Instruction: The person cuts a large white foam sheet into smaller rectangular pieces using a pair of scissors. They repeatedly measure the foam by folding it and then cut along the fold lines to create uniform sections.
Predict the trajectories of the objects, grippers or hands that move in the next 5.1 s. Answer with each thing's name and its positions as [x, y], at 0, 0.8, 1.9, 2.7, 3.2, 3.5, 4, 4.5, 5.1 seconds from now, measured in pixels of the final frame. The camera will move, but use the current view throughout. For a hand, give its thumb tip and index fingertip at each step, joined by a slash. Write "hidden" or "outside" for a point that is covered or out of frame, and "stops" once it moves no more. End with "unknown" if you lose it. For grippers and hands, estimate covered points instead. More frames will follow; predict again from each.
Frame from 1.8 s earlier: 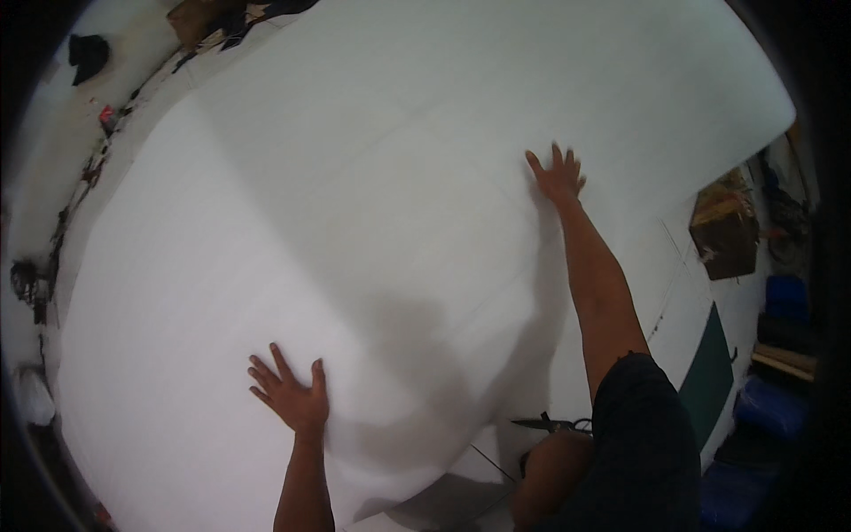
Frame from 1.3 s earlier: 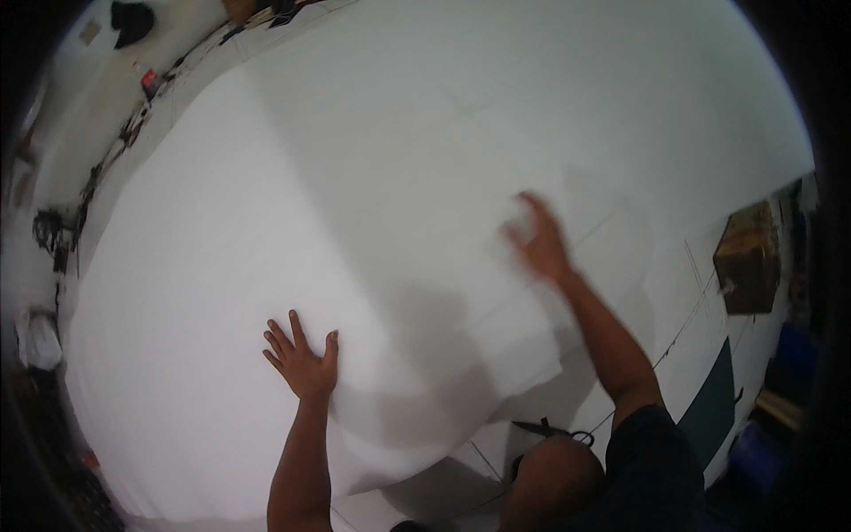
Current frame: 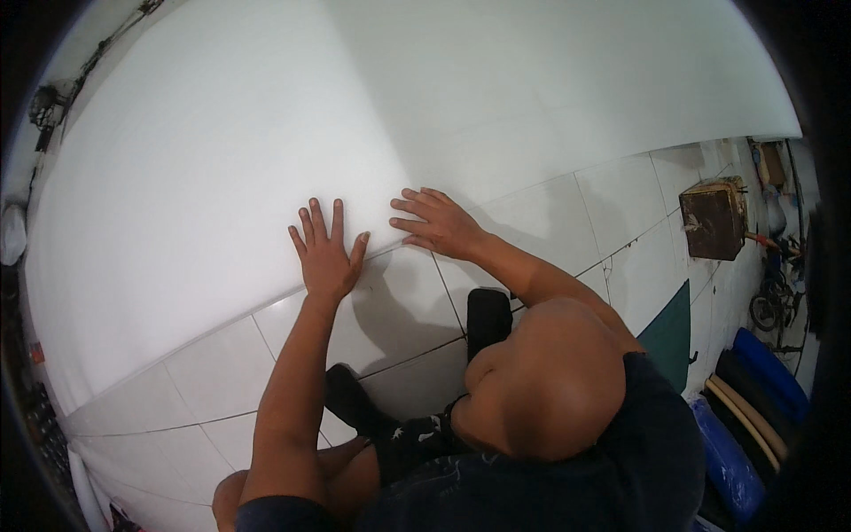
large white foam sheet: [213, 153] [213, 153] [213, 153] [232, 181] [235, 179] [233, 178] [185, 169] stops
left hand: [366, 236]/[336, 202] [341, 270]/[333, 225] [346, 274]/[338, 220] [343, 276]/[335, 222] [340, 274]/[337, 221] [342, 274]/[339, 223] [358, 272]/[346, 220] [379, 210]/[357, 176] [371, 218]/[347, 183]
right hand: [407, 245]/[395, 222] [408, 235]/[398, 221] [417, 226]/[408, 212] [414, 225]/[415, 233] [405, 229]/[412, 232] [409, 227]/[413, 235] [400, 251]/[392, 207] [395, 256]/[382, 216] [523, 283]/[534, 268]

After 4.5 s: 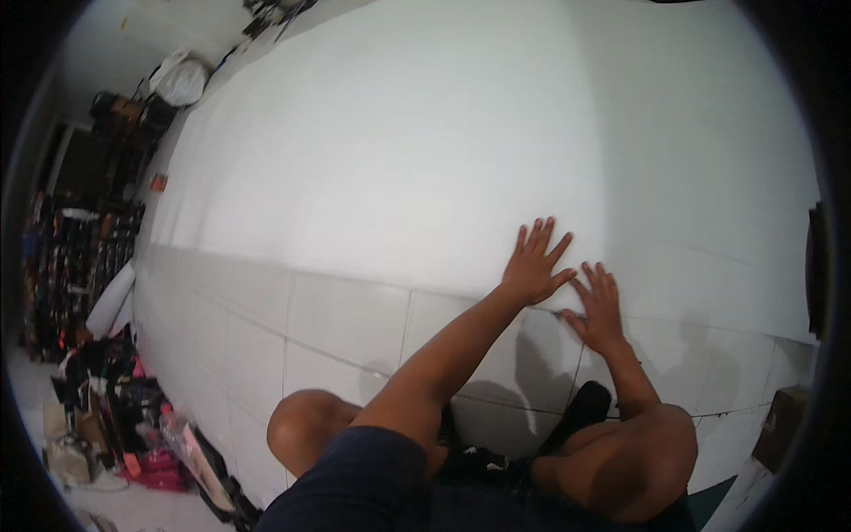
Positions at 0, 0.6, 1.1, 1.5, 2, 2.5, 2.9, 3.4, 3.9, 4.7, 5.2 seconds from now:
large black scissors: hidden [630, 385] [625, 390] [590, 382] [584, 354] [583, 353] [585, 345] [593, 320] [603, 288] [610, 225] [610, 195]
left hand: [573, 272]/[569, 234] [560, 274]/[557, 234] [570, 284]/[576, 249] [574, 291]/[576, 251] unknown
right hand: [562, 315]/[571, 278] [634, 396]/[648, 388] [619, 432]/[633, 415] [597, 433]/[599, 425] [567, 383]/[574, 380] [562, 381]/[568, 382] [565, 373]/[568, 379] [576, 336]/[578, 355] [585, 299]/[590, 325] [590, 236]/[587, 266] [586, 205]/[589, 238]

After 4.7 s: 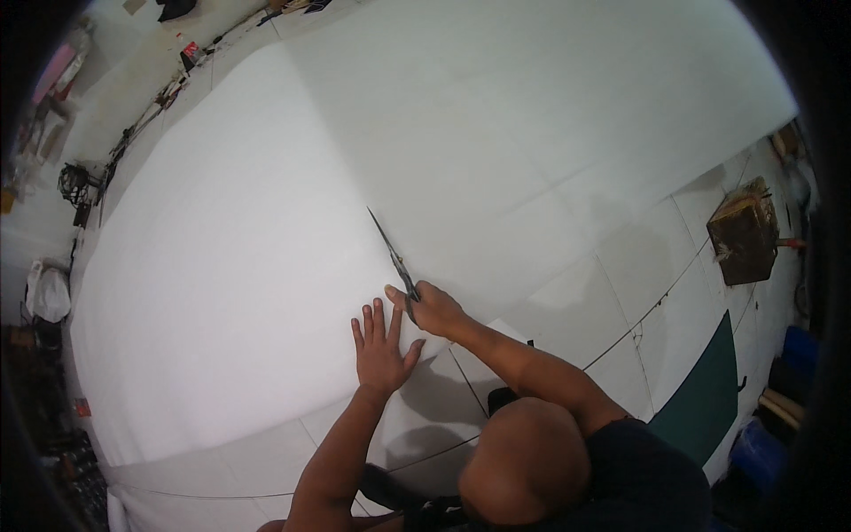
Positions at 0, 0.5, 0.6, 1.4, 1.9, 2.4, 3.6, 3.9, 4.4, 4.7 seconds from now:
large black scissors: [400, 267] [383, 239] [379, 216] [338, 149] [326, 123] [334, 125] [303, 100] [299, 83] [300, 86] [283, 58]
left hand: [420, 342]/[396, 305] [415, 346]/[392, 311] [420, 343]/[396, 308] [423, 357]/[399, 322] [425, 363]/[400, 328] [321, 210]/[299, 199] [343, 235]/[313, 222] [338, 227]/[308, 217] [287, 138]/[266, 134] [290, 145]/[269, 139]
right hand: [389, 290]/[415, 307] [371, 264]/[399, 283] [363, 235]/[391, 264] [330, 171]/[356, 190] [312, 137]/[333, 158] [318, 142]/[337, 162] [318, 145]/[337, 155] [307, 125]/[327, 142] [306, 125]/[326, 140] [293, 95]/[311, 109]

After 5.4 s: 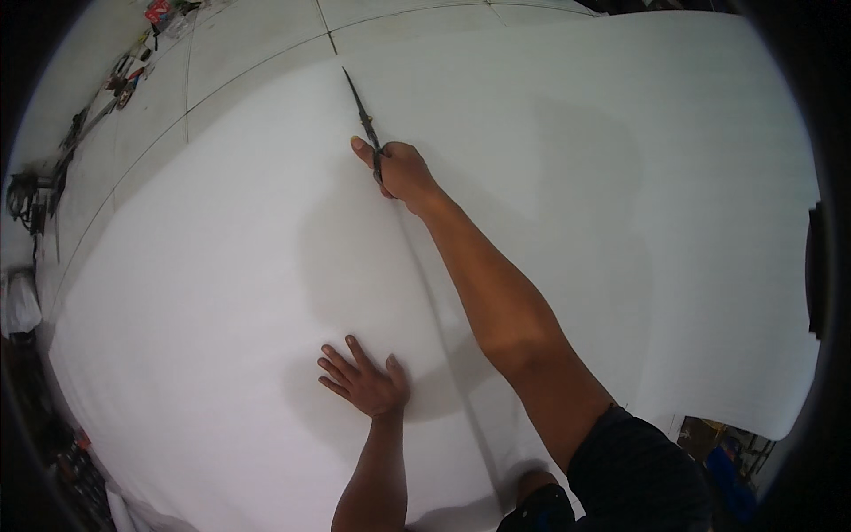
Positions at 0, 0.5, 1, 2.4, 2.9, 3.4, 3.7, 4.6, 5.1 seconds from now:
large black scissors: [370, 130] [424, 141] [564, 433] hidden [574, 529] stops
large white foam sheet: [226, 306] [226, 306] [226, 306] [226, 306] [226, 306] outside outside outside outside
left hand: [389, 355]/[346, 337] [386, 352]/[346, 333] [359, 327]/[324, 310] outside/[433, 525] outside/[462, 524] [460, 527]/[457, 515] [470, 526]/[459, 515] [468, 527]/[463, 518] [463, 524]/[459, 516]
right hand: [353, 138]/[383, 171] [392, 149]/[416, 174] [537, 450]/[543, 446] [578, 483]/[587, 475] [509, 515]/[511, 504] [496, 513]/[491, 497] [496, 518]/[490, 502] [498, 521]/[490, 510] [497, 511]/[491, 495]

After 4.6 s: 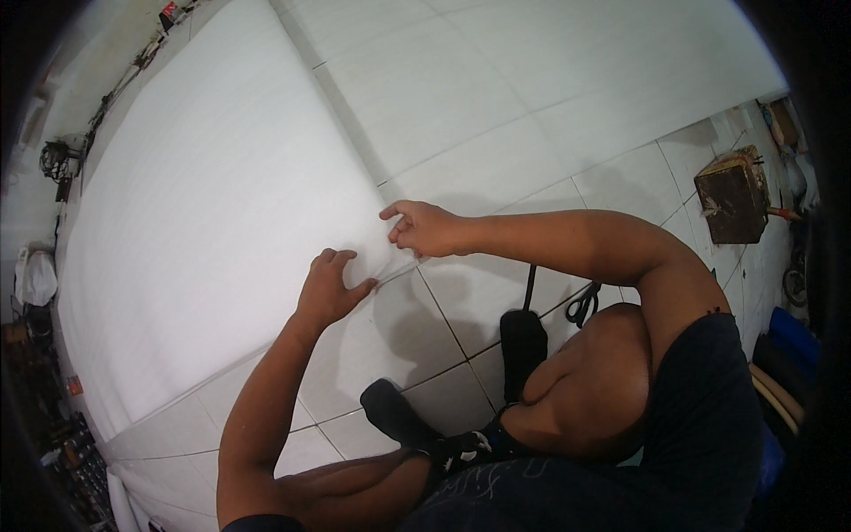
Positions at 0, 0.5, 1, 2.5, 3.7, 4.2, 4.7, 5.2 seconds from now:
right hand: [398, 240]/[385, 228] [412, 254]/[403, 236] [386, 236]/[381, 219] [402, 241]/[401, 223] [405, 244]/[399, 223] [405, 239]/[401, 219] [400, 238]/[398, 214] [411, 249]/[405, 228]

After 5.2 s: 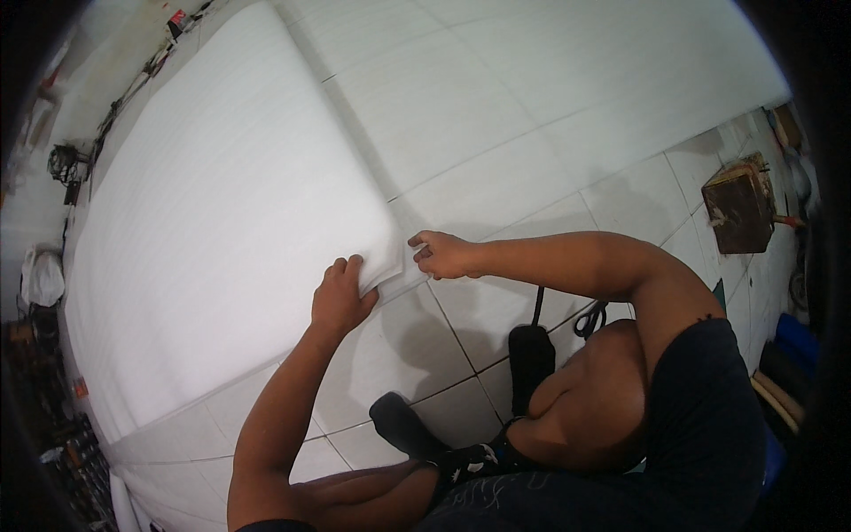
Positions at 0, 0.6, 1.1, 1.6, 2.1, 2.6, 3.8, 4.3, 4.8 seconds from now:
right hand: [418, 265]/[412, 244] [413, 260]/[408, 238] [403, 253]/[397, 233] [416, 263]/[413, 241] [399, 254]/[398, 231] [414, 265]/[409, 242] [417, 262]/[410, 238] [400, 249]/[399, 233] [409, 260]/[405, 242]

